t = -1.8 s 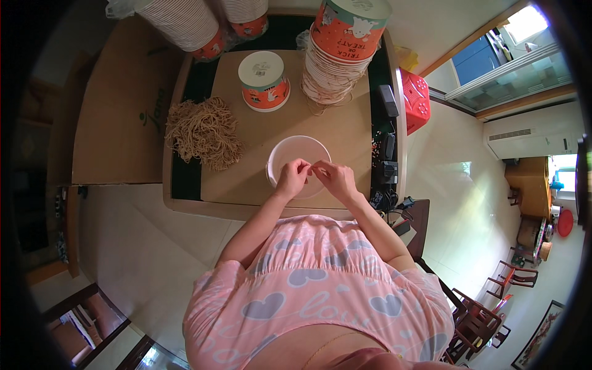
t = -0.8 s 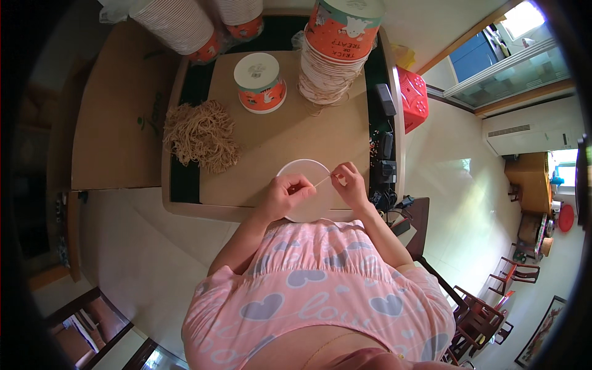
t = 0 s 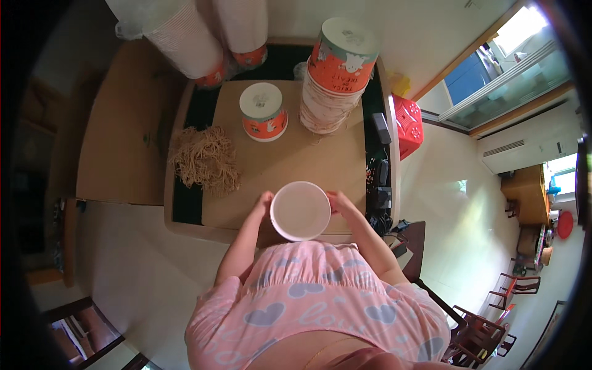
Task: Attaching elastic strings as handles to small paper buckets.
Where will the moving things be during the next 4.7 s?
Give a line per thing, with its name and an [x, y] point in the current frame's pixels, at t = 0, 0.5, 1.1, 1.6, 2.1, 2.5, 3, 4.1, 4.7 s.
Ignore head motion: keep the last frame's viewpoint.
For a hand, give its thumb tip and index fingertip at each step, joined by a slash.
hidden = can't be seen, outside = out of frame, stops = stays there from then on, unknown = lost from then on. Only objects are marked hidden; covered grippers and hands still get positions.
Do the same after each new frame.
orange paper bucket: [301, 211] [347, 93] [360, 4] [359, 34] [358, 45] [346, 59] [354, 60] stops
short stack of orange paper buckets: [264, 112] [264, 112] [264, 112] [264, 112] [264, 112] [264, 112] [272, 111] [269, 113] [321, 159]
left hand: [279, 195]/[282, 200] [308, 85]/[316, 52] [412, 35]/[418, 20] [416, 94]/[422, 67] [382, 277]/[399, 257] [343, 315]/[360, 297] [196, 231]/[190, 192] [216, 167]/[222, 163] [249, 139]/[250, 144]
right hand: [326, 193]/[322, 201] [398, 91]/[391, 68] [401, 14]/[394, 11] [399, 8]/[392, 0] [383, 46]/[382, 32] [354, 83]/[349, 68] [284, 120]/[281, 108] [287, 119]/[288, 116] [354, 169]/[351, 166]

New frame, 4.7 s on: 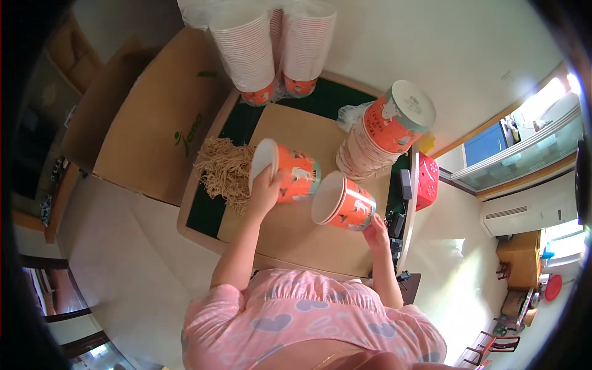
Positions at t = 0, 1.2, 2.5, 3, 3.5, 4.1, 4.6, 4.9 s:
short stack of orange paper buckets: [344, 203] [300, 145] stops
orange paper bucket: [287, 173] [323, 230] [308, 217] stops
orange paper bucket: [268, 168] [323, 227] [377, 210] [365, 214] stops
tan elastic string: hidden hidden hidden [270, 209] [312, 260] [321, 260] [313, 258] [315, 252]
left hand: [283, 172]/[282, 176] [301, 215]/[298, 214] [246, 182]/[239, 181] [275, 215]/[278, 219] [299, 272]/[298, 271] [299, 259]/[298, 263] [301, 252]/[299, 257] [318, 257]/[317, 257]
right hand: [372, 216]/[369, 213] [349, 216]/[354, 216] [400, 219]/[402, 217] [356, 235]/[353, 229] [325, 245]/[320, 251] [342, 265]/[341, 262] [334, 266]/[334, 265] [314, 265]/[312, 249]

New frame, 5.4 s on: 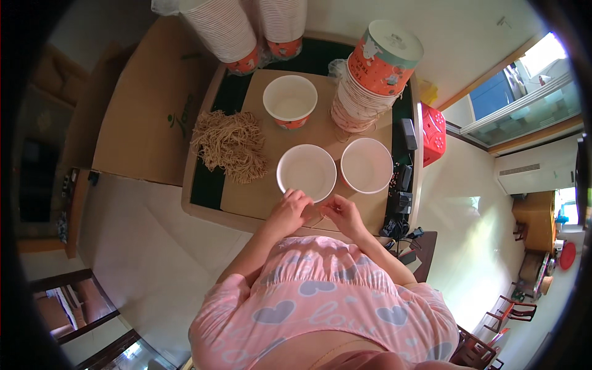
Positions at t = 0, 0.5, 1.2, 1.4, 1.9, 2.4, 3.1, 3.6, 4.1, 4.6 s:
orange paper bucket: [306, 173] [301, 186] [300, 183] [304, 183] [300, 178] [291, 177] stops
tan elastic string: [315, 220] [312, 182] [311, 184] [310, 183] [310, 181] [309, 184] [323, 212] stops
left hand: [308, 210]/[309, 203] [296, 182]/[295, 179] [306, 187]/[307, 179] stops
right hand: [323, 208]/[322, 206] [318, 182]/[319, 181] [317, 184]/[317, 180] [317, 184]/[318, 182] [317, 181]/[317, 180] [314, 184]/[315, 179] [316, 182]/[318, 179] [316, 183]/[317, 180] [318, 179]/[319, 177] [313, 180]/[316, 179]

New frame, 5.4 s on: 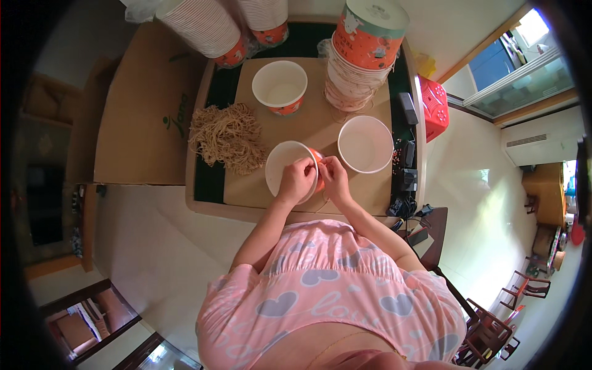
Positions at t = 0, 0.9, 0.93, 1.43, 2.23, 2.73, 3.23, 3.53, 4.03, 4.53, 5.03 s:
tan elastic string: [325, 201] [318, 197] [317, 197] [318, 202] [315, 203] [309, 204] [309, 206] [310, 204] [307, 203] [306, 179] [302, 183]
left hand: [313, 167]/[313, 165] [311, 172]/[312, 175] [311, 172]/[311, 175] [311, 180]/[306, 179] [306, 184]/[313, 178] [305, 172]/[307, 176] [305, 172]/[307, 173] [305, 174]/[307, 173] [307, 175]/[306, 171] [302, 179]/[301, 177] [297, 184]/[297, 182]
right hand: [320, 165]/[322, 165] [314, 172]/[313, 168] [314, 173]/[314, 168] [314, 173]/[314, 172] [312, 170]/[311, 170] [313, 172]/[313, 171] [315, 175]/[310, 169] [313, 176]/[313, 173] [312, 175]/[314, 172] [311, 182]/[311, 173] [308, 184]/[308, 181]

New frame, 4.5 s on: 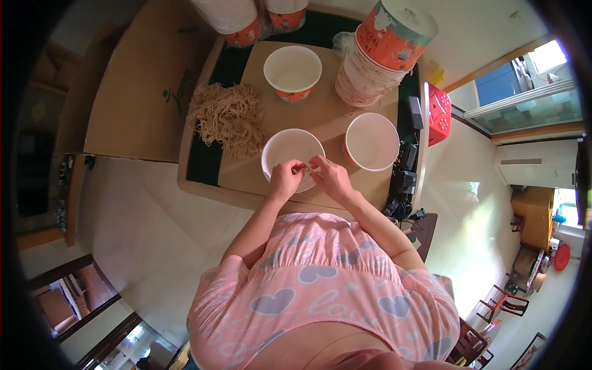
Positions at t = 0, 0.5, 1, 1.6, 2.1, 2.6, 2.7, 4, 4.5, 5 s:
tan elastic string: [308, 169] [304, 172] [300, 172] [301, 173] [300, 172] [300, 172] [299, 170] [310, 178] [323, 175] [297, 183]
left hand: [304, 168]/[303, 166] [299, 173]/[298, 171] [296, 175]/[296, 172] [297, 173]/[297, 172] [297, 173]/[296, 172] [296, 172]/[295, 172] [296, 172]/[295, 172] [305, 180]/[304, 181] [319, 183]/[323, 182] [302, 154]/[306, 156]
right hand: [313, 172]/[314, 164] [310, 174]/[311, 171] [306, 175]/[306, 171] [307, 175]/[308, 173] [305, 176]/[306, 173] [305, 175]/[304, 172] [305, 175]/[303, 171] [317, 178]/[317, 174] [324, 176]/[325, 168] [313, 152]/[313, 144]

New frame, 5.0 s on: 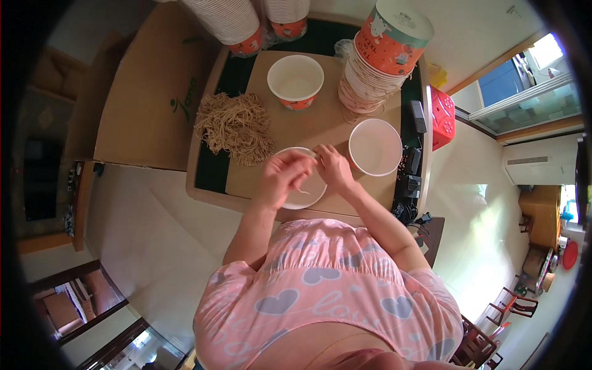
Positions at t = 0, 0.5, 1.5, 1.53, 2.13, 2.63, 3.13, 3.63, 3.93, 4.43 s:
orange paper bucket: [298, 179] [308, 157] [310, 148] [310, 148] [319, 159] [319, 165] [314, 164] stops
tan elastic string: [301, 190] [286, 193] [304, 179] [304, 179] [304, 179] [304, 179] [332, 198] stops
left hand: [305, 161]/[309, 163] [273, 161]/[278, 165] [283, 173]/[281, 170] [281, 165]/[278, 162] [291, 160]/[288, 147] [304, 141]/[306, 136] [321, 176]/[325, 168] [335, 203]/[338, 200] [332, 198]/[330, 196] [326, 188]/[325, 200]
right hand: [317, 159]/[317, 152] [306, 154]/[301, 142] [343, 176]/[340, 182] [341, 175]/[338, 182] [339, 169]/[343, 177] [350, 183]/[352, 186] [348, 202]/[346, 199] [351, 181]/[337, 175] [338, 195]/[333, 193] [337, 198]/[337, 199]

